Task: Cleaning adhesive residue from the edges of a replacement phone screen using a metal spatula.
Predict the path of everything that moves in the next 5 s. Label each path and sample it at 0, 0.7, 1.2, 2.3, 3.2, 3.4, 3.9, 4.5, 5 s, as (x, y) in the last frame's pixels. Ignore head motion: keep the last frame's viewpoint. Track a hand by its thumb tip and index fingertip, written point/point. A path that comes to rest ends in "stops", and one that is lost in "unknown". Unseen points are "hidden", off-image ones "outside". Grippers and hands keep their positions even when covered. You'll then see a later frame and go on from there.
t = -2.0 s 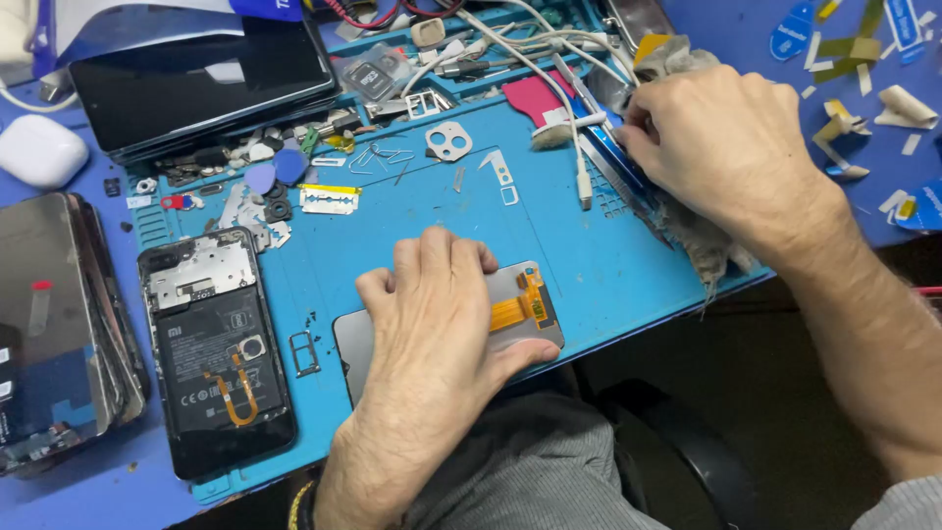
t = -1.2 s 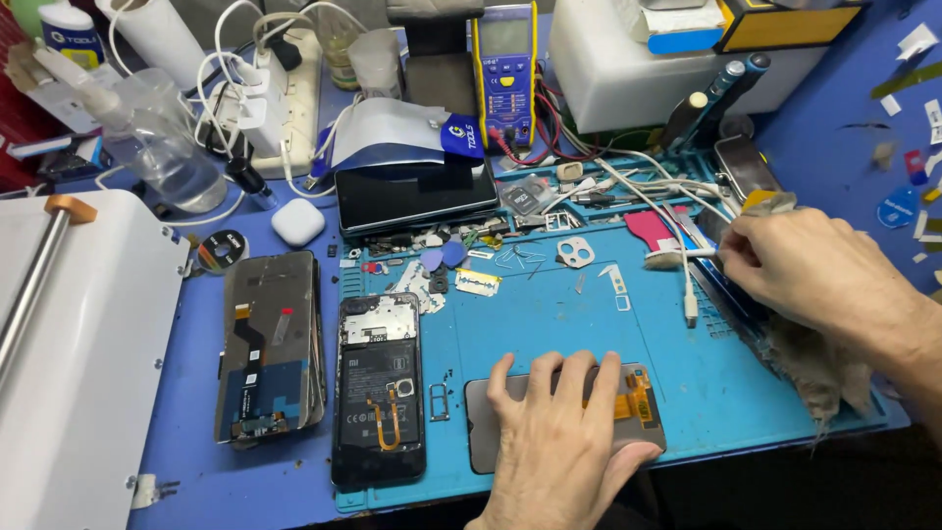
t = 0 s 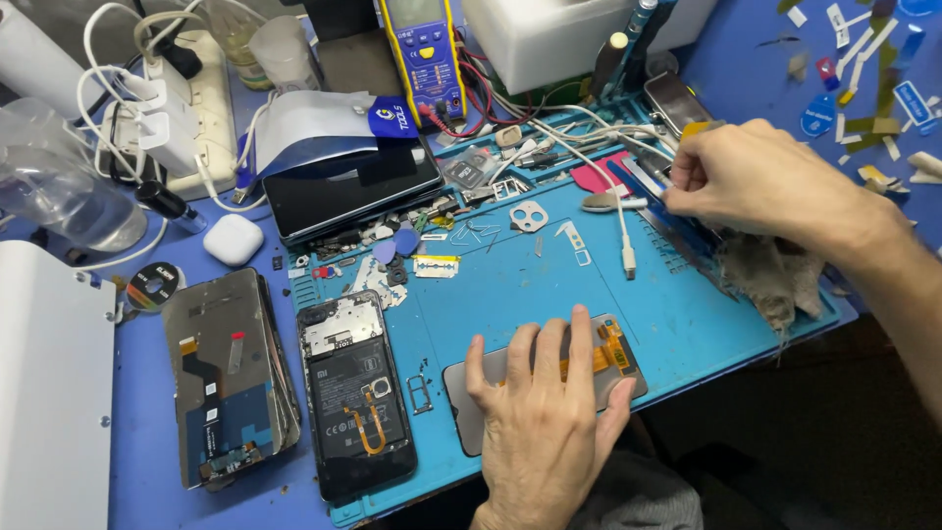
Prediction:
phone screen with orange flex cable: (542, 383) (542, 388) (536, 386) (544, 394) (565, 378) (578, 363) (550, 336) (542, 350) (554, 345)
thin metal spatula: hidden (743, 288) (748, 307) (668, 279) (719, 229) (723, 228) (711, 236) (757, 361) (695, 415)
left hand: (631, 382)/(579, 312) (652, 407)/(590, 302) (650, 379)/(630, 348) (629, 348)/(610, 349) (705, 386)/(604, 348) (716, 412)/(633, 327) (653, 486)/(641, 361) (655, 410)/(653, 400) (641, 414)/(631, 423)
right hand: (677, 199)/(691, 209) (791, 260)/(726, 294) (751, 300)/(742, 294) (667, 273)/(674, 251) (686, 238)/(726, 209) (688, 239)/(720, 212) (682, 245)/(712, 217) (782, 363)/(761, 356) (733, 455)/(722, 411)

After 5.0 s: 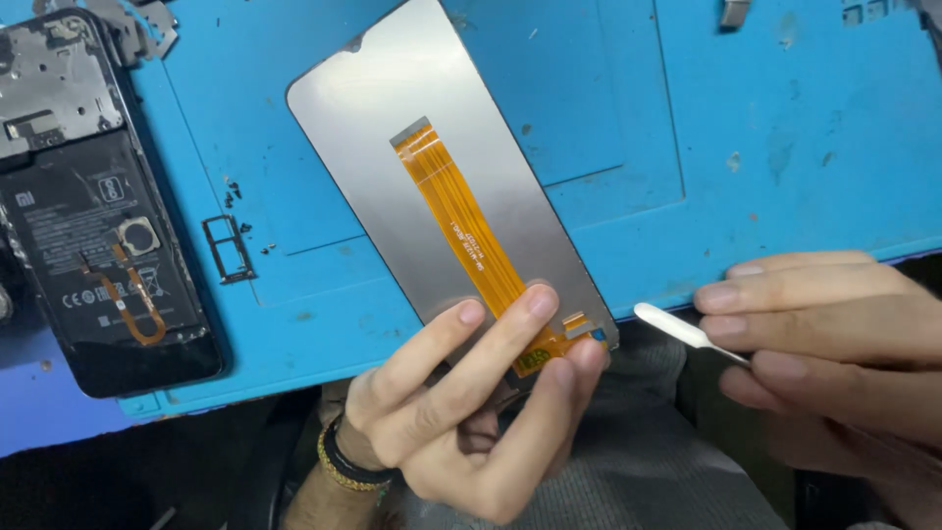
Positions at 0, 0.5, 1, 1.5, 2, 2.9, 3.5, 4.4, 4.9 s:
phone screen with orange flex cable: (453, 194) (436, 219) (428, 209) (424, 221) (413, 237) (413, 228) stops
thin metal spatula: (704, 342) (667, 368) (645, 372) (642, 373) (642, 380) (637, 378) (640, 389) (619, 344) (616, 336)
left hand: (595, 353)/(561, 384) (583, 347)/(566, 403) (550, 335)/(569, 350) (546, 362)/(563, 371) (538, 372)/(557, 383) (538, 392)/(555, 390) (547, 349)/(547, 383) (547, 349)/(548, 385) (533, 355)/(543, 387)
right hand: (740, 410)/(759, 363) (730, 438)/(735, 394) (722, 459)/(720, 420) (702, 442)/(681, 415) (684, 457)/(680, 414) (680, 430)/(676, 416) (691, 468)/(671, 431) (670, 427)/(636, 385) (669, 442)/(625, 379)

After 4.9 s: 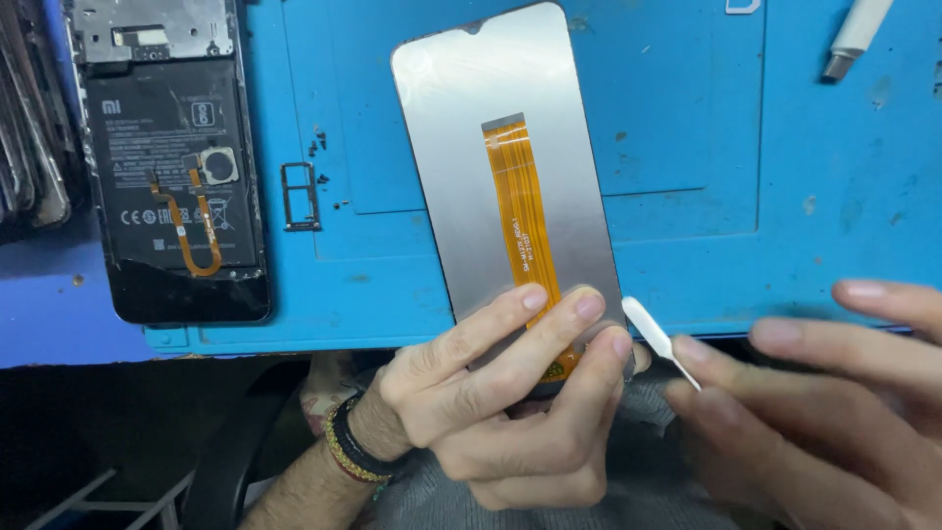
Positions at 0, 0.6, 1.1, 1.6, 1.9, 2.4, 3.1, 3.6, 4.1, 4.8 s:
phone screen with orange flex cable: (514, 203) (514, 205) (513, 210) (512, 211) (507, 213) (512, 224) (514, 248) (518, 255) (520, 246) (528, 245)
thin metal spatula: (668, 353) (666, 346) (666, 363) (653, 324) (645, 300) (660, 347) (641, 367) (646, 325) (643, 315) (644, 266)
left hand: (617, 350)/(614, 385) (619, 356)/(617, 387) (618, 363)/(613, 397) (616, 374)/(627, 387) (609, 388)/(625, 384) (614, 395)/(617, 403) (575, 407)/(615, 352) outside/(614, 293) (557, 352)/(613, 277) (549, 345)/(616, 257)
right hand: (705, 467)/(678, 395) (697, 443)/(684, 380) (717, 452)/(680, 399) (670, 431)/(660, 366) (668, 428)/(645, 352) (687, 462)/(675, 391) (671, 455)/(644, 408) (642, 441)/(639, 369) (636, 410)/(642, 355) (641, 358)/(642, 316)

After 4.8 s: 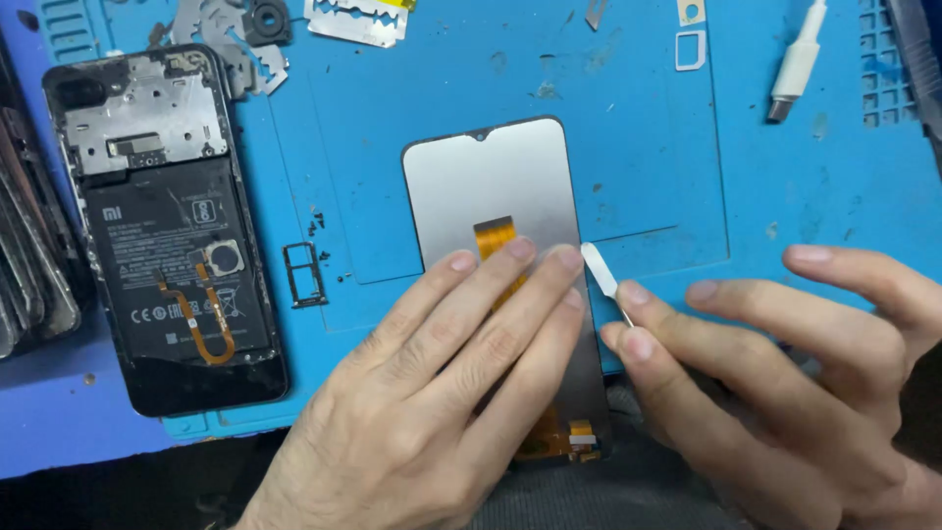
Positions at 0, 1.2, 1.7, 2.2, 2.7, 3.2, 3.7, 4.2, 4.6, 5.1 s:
thin metal spatula: (612, 293) (613, 274) (615, 304) (616, 330) (605, 278) (609, 273) (611, 310) (602, 290) (595, 265) (605, 278)
left hand: (533, 385)/(585, 292) (555, 358)/(567, 318) (557, 367)/(573, 322) (545, 370)/(569, 328) (551, 381)/(565, 327) (554, 388)/(571, 325) (560, 393)/(565, 331) (546, 397)/(560, 332) (536, 389)/(556, 325) (537, 392)/(554, 333)
right hand: (621, 377)/(616, 341) (653, 369)/(618, 326) (619, 373)/(608, 332) (642, 420)/(628, 385) (643, 391)/(610, 338) (652, 373)/(611, 324) (659, 455)/(626, 367) (629, 395)/(600, 355) (676, 403)/(609, 317) (672, 423)/(623, 341)

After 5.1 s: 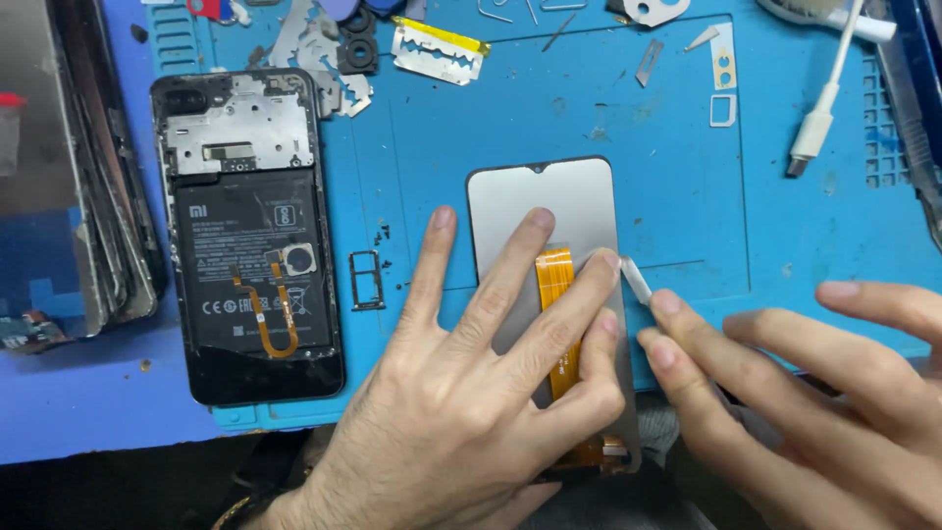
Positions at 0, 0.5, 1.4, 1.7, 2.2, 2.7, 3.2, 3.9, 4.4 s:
thin metal spatula: (646, 299) (642, 290) (646, 305) (648, 292) (648, 307) (647, 274) (646, 266) (655, 293) (653, 283)
left hand: (584, 398)/(603, 345) (582, 401)/(604, 339) (561, 452)/(603, 342) (608, 479)/(601, 331) (602, 487)/(615, 336) (606, 507)/(611, 340) (615, 495)/(614, 334) (622, 503)/(618, 336) (628, 412)/(614, 337)
right hand: (707, 430)/(661, 356) (691, 410)/(650, 344) (686, 428)/(650, 363) (722, 430)/(656, 342) (689, 436)/(660, 360) (699, 382)/(657, 322) (716, 430)/(671, 353) (721, 433)/(662, 342) (707, 369)/(657, 303)

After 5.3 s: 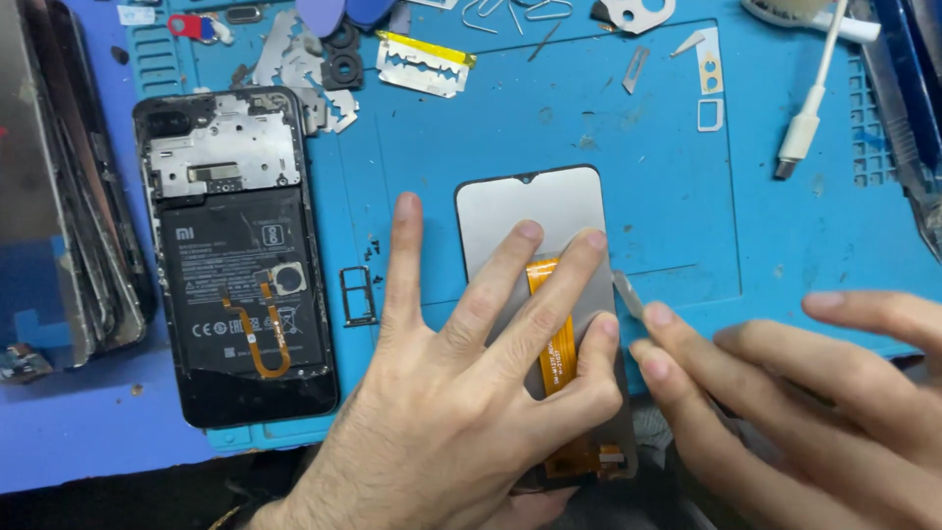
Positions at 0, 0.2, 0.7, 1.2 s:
thin metal spatula: (639, 312) (647, 331) (641, 270) (633, 236)
left hand: (594, 419)/(601, 337) (585, 462)/(606, 341) (581, 480)/(609, 341) (595, 464)/(607, 346)
right hand: (698, 427)/(652, 349) (710, 425)/(649, 342) (707, 389)/(651, 323) (676, 323)/(651, 297)

